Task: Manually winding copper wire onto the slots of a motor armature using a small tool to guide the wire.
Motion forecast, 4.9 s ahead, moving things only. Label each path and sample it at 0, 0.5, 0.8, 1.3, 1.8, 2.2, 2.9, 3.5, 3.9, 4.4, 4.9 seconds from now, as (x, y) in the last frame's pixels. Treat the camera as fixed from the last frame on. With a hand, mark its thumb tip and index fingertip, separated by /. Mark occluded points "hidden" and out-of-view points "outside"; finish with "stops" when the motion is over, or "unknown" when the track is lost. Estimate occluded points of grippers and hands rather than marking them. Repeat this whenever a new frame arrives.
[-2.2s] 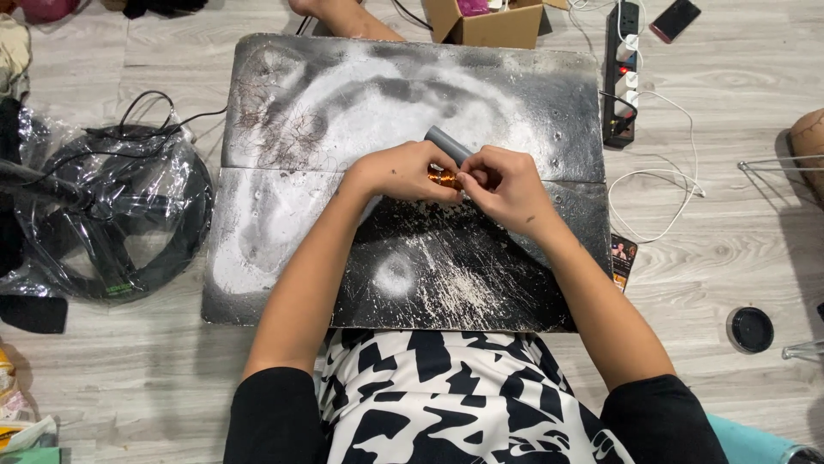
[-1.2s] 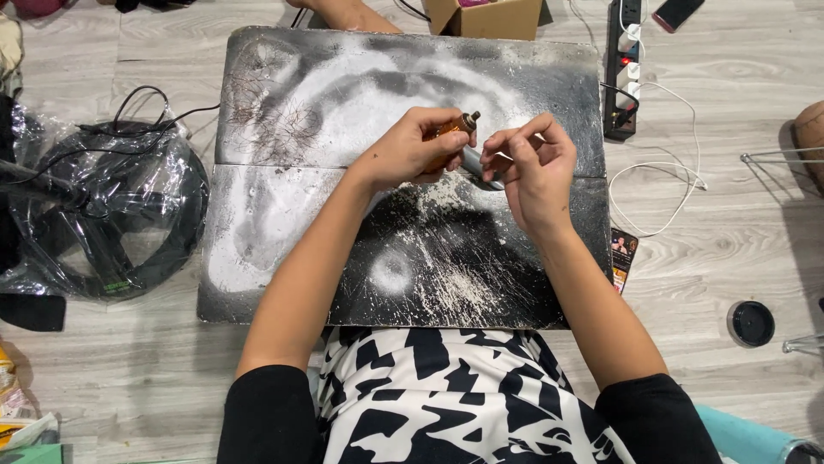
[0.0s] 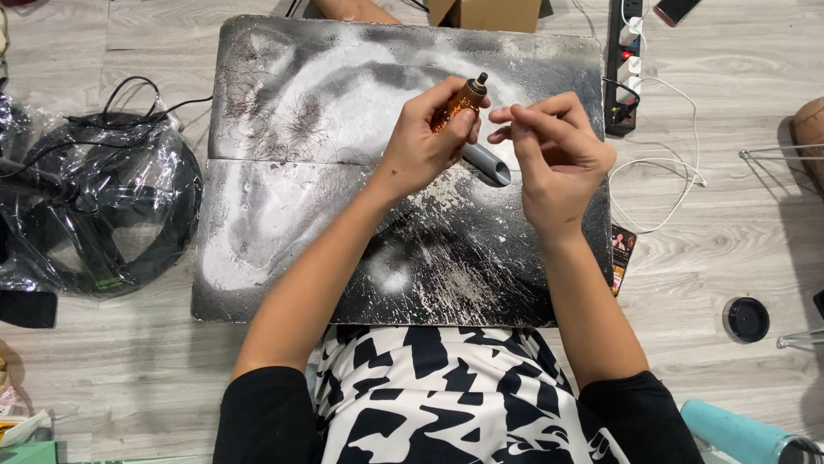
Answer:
copper-wound motor armature: (455, 113) (467, 123) (471, 125) (471, 126) (471, 127) (471, 129) (473, 131) (476, 133) (472, 130) (476, 131) (479, 133)
left hand: (475, 114)/(487, 102) (488, 121)/(492, 99) (491, 125)/(495, 103) (490, 128)/(498, 117) (496, 128)/(497, 119) (498, 131)/(500, 123) (488, 134)/(493, 113) (488, 141)/(488, 111) (488, 135)/(489, 111) (490, 138)/(490, 109) (492, 142)/(493, 114)
right hand: (513, 120)/(510, 116) (514, 125)/(511, 126) (506, 125)/(511, 126) (503, 124)/(517, 125) (502, 132)/(517, 130) (498, 137)/(513, 133) (498, 141)/(507, 135) (500, 143)/(508, 134) (499, 139)/(508, 137) (504, 138)/(516, 136) (507, 141)/(511, 133)

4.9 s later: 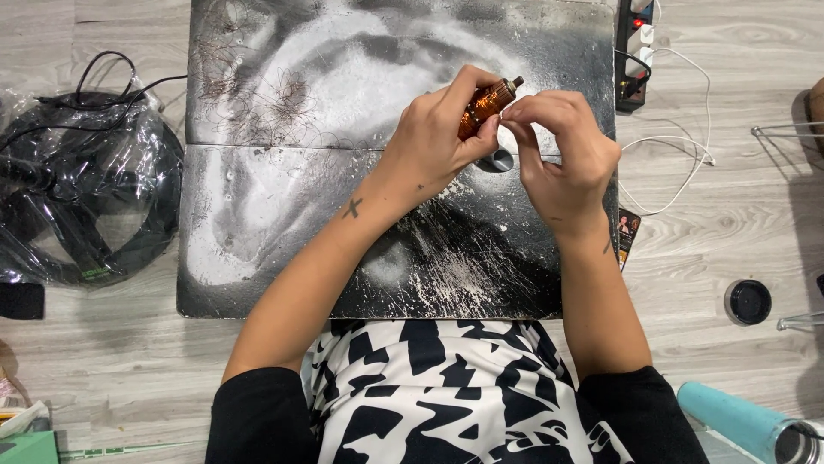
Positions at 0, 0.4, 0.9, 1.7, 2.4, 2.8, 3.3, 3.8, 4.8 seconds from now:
left hand: (495, 119)/(497, 86) (497, 125)/(497, 90) (494, 127)/(496, 92) (498, 129)/(497, 94) (493, 128)/(491, 94) (493, 124)/(488, 88) (494, 126)/(487, 89) (488, 120)/(482, 89) (503, 116)/(473, 84)

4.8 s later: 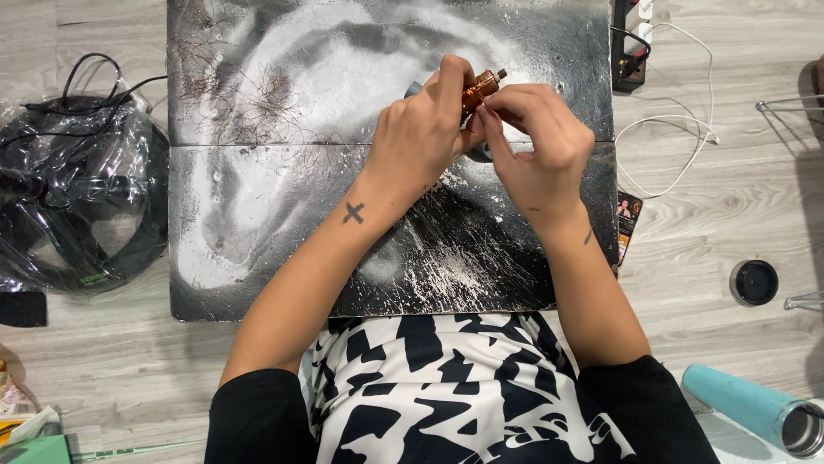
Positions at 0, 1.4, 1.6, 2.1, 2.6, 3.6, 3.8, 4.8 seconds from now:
copper-wound motor armature: (474, 97) (470, 105) (472, 109) (479, 120) (477, 118) (477, 117) (476, 117) (428, 77)
gray plastic pipe with angled tip: (479, 151) (479, 151) (479, 151) (479, 151) (479, 151) (479, 151) (479, 151) (463, 130)
left hand: (491, 105)/(457, 73) (474, 122)/(504, 79) (470, 120)/(477, 92) (473, 128)/(474, 91) (468, 128)/(468, 94) (476, 126)/(478, 79) (473, 124)/(477, 79) (424, 86)/(420, 40)
right hand: (483, 108)/(487, 97) (493, 115)/(499, 97) (483, 114)/(500, 107) (498, 98)/(509, 103) (500, 96)/(505, 101) (504, 86)/(510, 88) (508, 77)/(510, 86) (447, 144)/(461, 109)

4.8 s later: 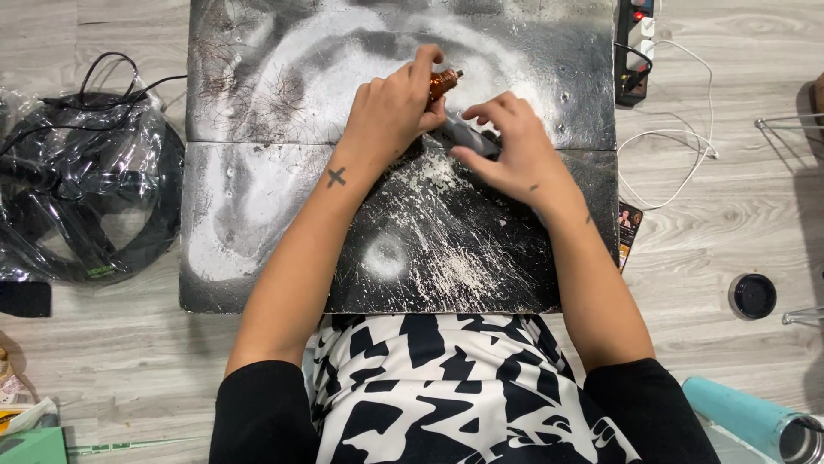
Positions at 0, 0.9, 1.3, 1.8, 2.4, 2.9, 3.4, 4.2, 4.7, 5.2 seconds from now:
copper-wound motor armature: (436, 86) (437, 92) (435, 95) (424, 106) (419, 101) (419, 101) (411, 95) (401, 81) (372, 165) (361, 163)
gray plastic pipe with angled tip: (469, 137) (475, 155) (474, 155) (473, 157) (464, 158) stops
tangle of loose copper wire: (257, 85) (257, 85) (257, 85) (257, 85) (257, 85) (257, 85) (252, 87) hidden hidden (492, 78)
left hand: (431, 95)/(429, 52) (431, 105)/(418, 66) (428, 110)/(424, 67) (409, 129)/(411, 73) (370, 96)/(382, 49) (211, 62)/(202, 23) (259, 51)/outside unknown
right hand: (453, 150)/(467, 118) (494, 171)/(481, 143) (490, 171)/(479, 144) (478, 173)/(478, 136) (473, 136)/(481, 117) (458, 137)/(463, 114) (408, 115)/(415, 65) (398, 101)/(408, 93) (358, 151)/(359, 159) (360, 151)/(349, 147)

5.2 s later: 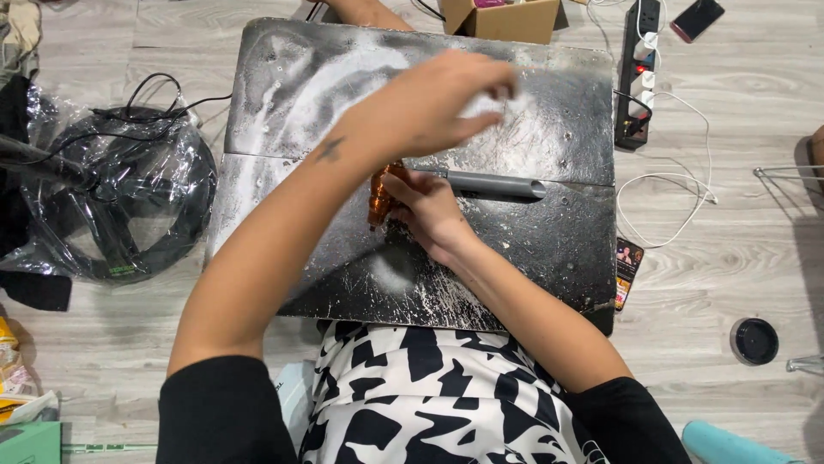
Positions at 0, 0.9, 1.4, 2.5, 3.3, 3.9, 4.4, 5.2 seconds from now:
copper-wound motor armature: (384, 191) (419, 147) (388, 158) (376, 135) (374, 132) (343, 110) (378, 124) (389, 127)
tangle of loose copper wire: (505, 126) (502, 136) (502, 136) (487, 132) (533, 137) stops
left hand: (497, 118)/(505, 100) (396, 157)/(407, 123) (367, 155)/(381, 126) (357, 135)/(367, 104) (370, 149)/(375, 105) (358, 140)/(349, 82) (385, 143)/(385, 93) (392, 150)/(397, 93)
right hand: (385, 180)/(374, 177) (407, 158)/(406, 150) (427, 196)/(402, 117) (440, 162)/(466, 91) (434, 152)/(434, 129) (438, 174)/(425, 155) (399, 205)/(414, 130) (413, 165)/(418, 98)

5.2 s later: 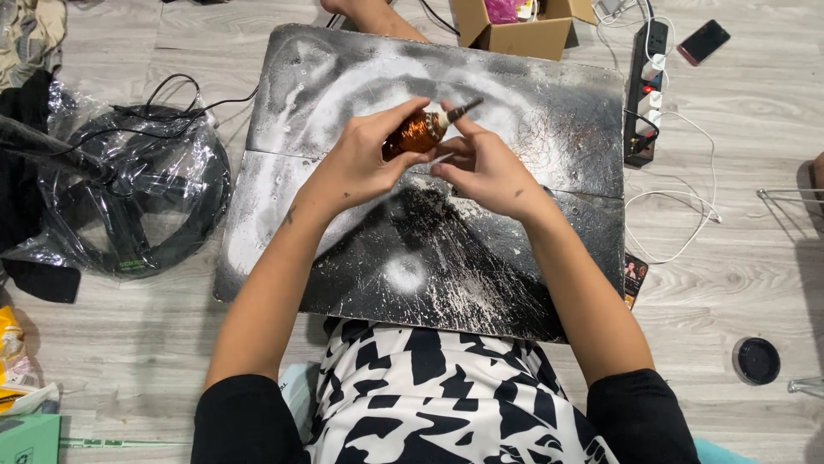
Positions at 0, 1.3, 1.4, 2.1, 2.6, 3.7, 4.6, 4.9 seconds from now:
copper-wound motor armature: (417, 131) (380, 132) (375, 130) (397, 128) (435, 132) (378, 89) (473, 174) (479, 174)
left hand: (417, 153)/(426, 99) (367, 152)/(380, 104) (367, 150)/(377, 103) (380, 141)/(394, 103) (422, 144)/(439, 102) (387, 114)/(382, 69) (463, 160)/(474, 151) (472, 164)/(493, 150)
right hand: (437, 169)/(444, 106) outside/(805, 176) (806, 155)/(786, 179) (604, 202)/(613, 132) (460, 155)/(447, 97) (454, 172)/(433, 157) (506, 117)/(491, 122) (510, 106)/(502, 103)

